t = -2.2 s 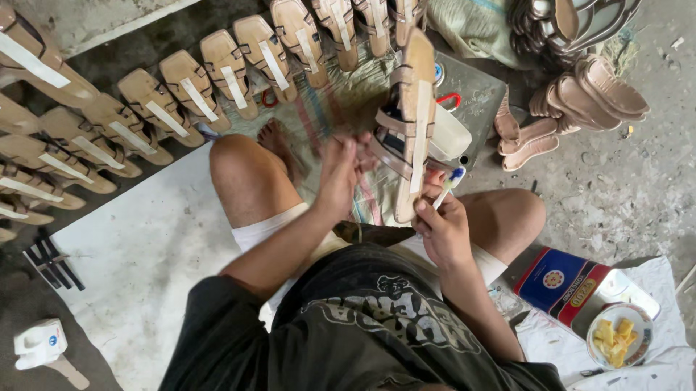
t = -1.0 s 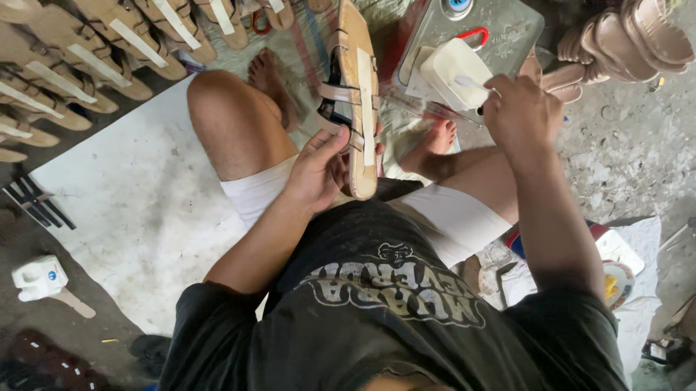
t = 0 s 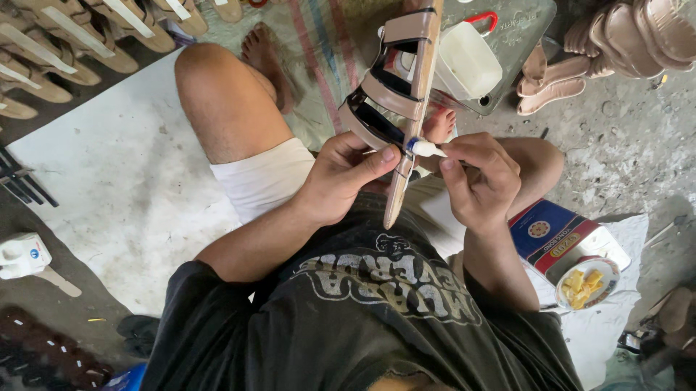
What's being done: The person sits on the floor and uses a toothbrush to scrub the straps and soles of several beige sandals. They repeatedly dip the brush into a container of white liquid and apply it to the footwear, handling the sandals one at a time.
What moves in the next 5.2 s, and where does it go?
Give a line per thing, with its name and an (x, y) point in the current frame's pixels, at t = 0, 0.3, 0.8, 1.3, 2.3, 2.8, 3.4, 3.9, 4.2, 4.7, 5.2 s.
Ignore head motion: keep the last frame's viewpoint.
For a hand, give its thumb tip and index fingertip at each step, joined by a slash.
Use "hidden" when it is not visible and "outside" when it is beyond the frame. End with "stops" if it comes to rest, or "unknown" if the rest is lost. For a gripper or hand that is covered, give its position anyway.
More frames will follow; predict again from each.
blue and white toothbrush: (440, 153) (435, 161) (431, 179) (445, 164) (457, 219) (483, 133) (497, 127) (507, 123) (434, 163) (426, 168) (435, 165)
beige strappy sandal: (405, 109) (395, 103) (372, 97) (395, 107) (366, 87) (428, 113) (374, 123) (378, 99) (393, 97) (403, 98) (409, 123)
left hand: (388, 151)/(400, 151) (384, 143)/(399, 145) (376, 138)/(391, 132) (390, 155)/(402, 151) (364, 120)/(388, 111) (416, 159)/(416, 119) (386, 147)/(365, 104) (380, 134)/(372, 108) (385, 147)/(363, 141) (392, 145)/(393, 139) (406, 156)/(402, 107)
right hand: (446, 154)/(452, 148) (440, 162)/(444, 157) (440, 176)/(445, 172) (458, 165)/(461, 159) (425, 215)/(443, 191) (459, 127)/(472, 126) (492, 70)/(490, 59) (517, 129)/(513, 123) (445, 170)/(444, 159) (431, 173)/(433, 167) (442, 168)/(443, 161)

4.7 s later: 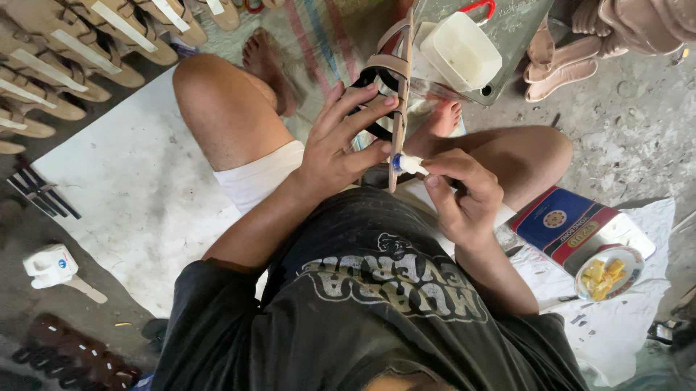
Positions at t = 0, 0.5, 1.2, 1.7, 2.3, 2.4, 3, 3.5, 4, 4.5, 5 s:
blue and white toothbrush: (424, 169) (433, 165) (456, 117) (452, 132) (454, 133) (453, 135) (443, 200) (478, 148) (427, 173) (426, 186) (426, 175)
beige strappy sandal: (396, 100) (403, 126) (399, 155) (397, 156) (397, 157) (396, 158) (393, 137) (369, 146) (381, 142) (376, 134) (384, 140)
left hand: (388, 148)/(387, 142) (402, 159)/(395, 110) (397, 148)/(416, 87) (396, 130)/(419, 77) (393, 127)/(414, 76) (393, 125)/(417, 84) (378, 115)/(390, 64) (320, 112)/(384, 104) (372, 173)/(360, 78) (372, 167)/(350, 71) (383, 173)/(367, 78)
right hand: (429, 174)/(431, 168) (440, 168)/(441, 161) (464, 125)/(465, 115) (459, 133)/(463, 127) (465, 137)/(468, 130) (462, 138)/(466, 133) (452, 189)/(449, 183) (485, 157)/(487, 146) (439, 176)/(439, 168) (432, 184)/(433, 178) (434, 173)/(436, 169)

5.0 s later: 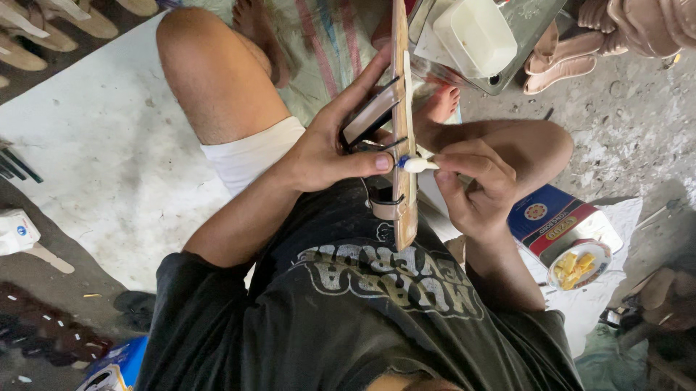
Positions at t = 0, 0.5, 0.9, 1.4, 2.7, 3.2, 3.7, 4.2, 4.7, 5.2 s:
blue and white toothbrush: (433, 165) (437, 178) (434, 192) (465, 95) (575, 48) (488, 62) (499, 54) (441, 64) (397, 83) (437, 137)
beige strappy sandal: (394, 125) (395, 127) (395, 127) (406, 143) (429, 43) outside outside outside stops
left hand: (390, 161)/(381, 55) (391, 158)/(383, 52) (391, 155)/(380, 51) (387, 176)/(399, 81) (403, 97)/outside unknown
right hand: (440, 164)/(444, 160) (450, 173)/(450, 170) (442, 184)/(444, 177) (456, 112)/(450, 110) (516, 60)/(533, 52) (452, 63)/(465, 63) (460, 57)/(468, 55) (411, 71)/(427, 68) (379, 106)/(397, 89) (429, 159)/(439, 148)

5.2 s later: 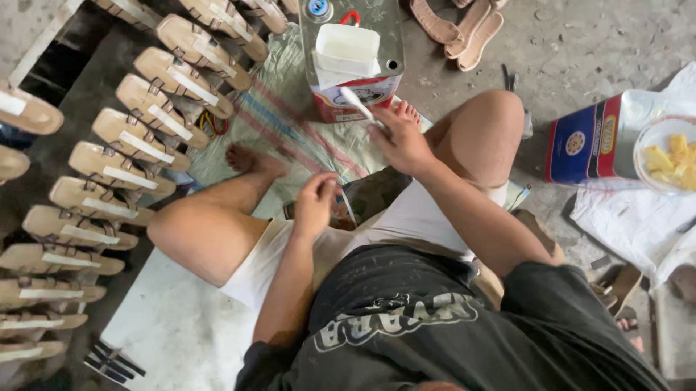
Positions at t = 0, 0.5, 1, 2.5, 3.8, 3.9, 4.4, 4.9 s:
blue and white toothbrush: (364, 111) (382, 141) (371, 141) (360, 120) (328, 111) (329, 111) (331, 113) (334, 115)
beige sandal with studded straps: hidden hidden hidden outside (100, 377) (104, 385) (85, 390) (89, 387)
left hand: (329, 174)/(334, 167) (371, 207)/(367, 171) (364, 187)/(357, 195) outside outside outside outside outside
right hand: (374, 132)/(375, 118) (369, 160)/(375, 168) (361, 163)/(363, 167) (349, 141)/(350, 150) (312, 131)/(315, 138) (311, 132)/(314, 139) (308, 134)/(314, 141) (317, 131)/(324, 140)

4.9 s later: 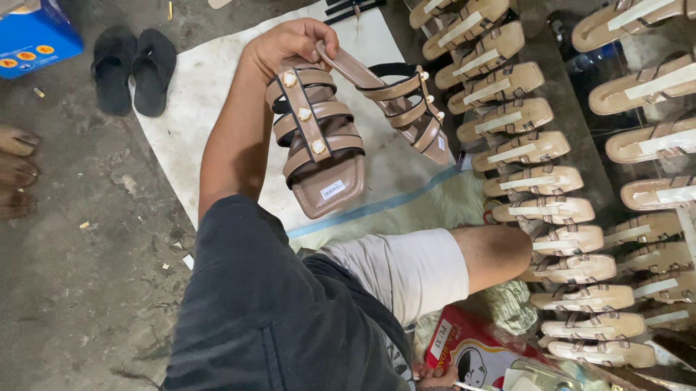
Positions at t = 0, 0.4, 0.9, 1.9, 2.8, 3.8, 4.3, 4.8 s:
blue and white toothbrush: (468, 386) outside outside outside outside outside outside outside
beige sandal with studded straps: (397, 103) (413, 100) (574, 286) hidden outside (522, 377) outside (480, 361)
beige sandal with studded straps: (315, 139) (324, 135) (528, 345) outside outside hidden hidden hidden
left hand: (320, 57)/(339, 51) (334, 60)/(351, 53) (489, 246)/(504, 244) unknown
right hand: (459, 357)/(447, 356) (473, 364)/(459, 364) (466, 386)/(457, 388) (434, 385)/(429, 377) (438, 386)/outside outside/(477, 384) outside (428, 371)/(444, 388)

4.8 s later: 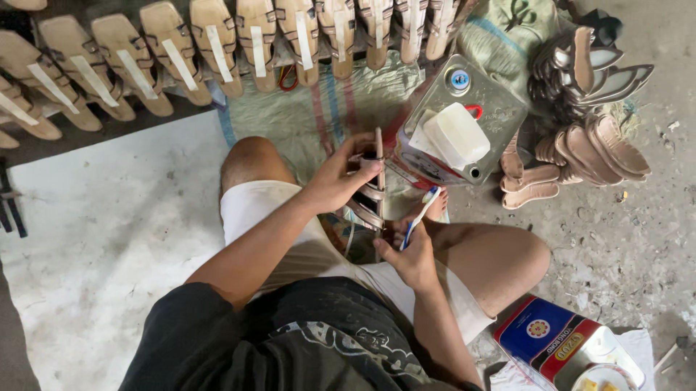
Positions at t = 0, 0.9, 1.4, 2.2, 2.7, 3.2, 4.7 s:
blue and white toothbrush: (419, 218) (460, 202) (486, 192) (399, 232) (398, 246) (402, 251) (425, 230)
beige sandal with studded straps: (372, 190) (341, 221) (340, 194) (369, 199) (375, 210) (379, 230) (374, 244)
left hand: (374, 164)/(372, 139) (332, 231)/(317, 195) (346, 226)/(327, 181) (368, 257)/(365, 230) (369, 265)/(366, 227) (369, 276)/(374, 223) (369, 250)/(393, 211)
right hand: (376, 242)/(398, 227) (478, 148)/(476, 141) (494, 207)/(495, 195) (408, 244)/(412, 235) (404, 252)/(407, 244) (407, 257)/(412, 249) (428, 237)/(435, 232)

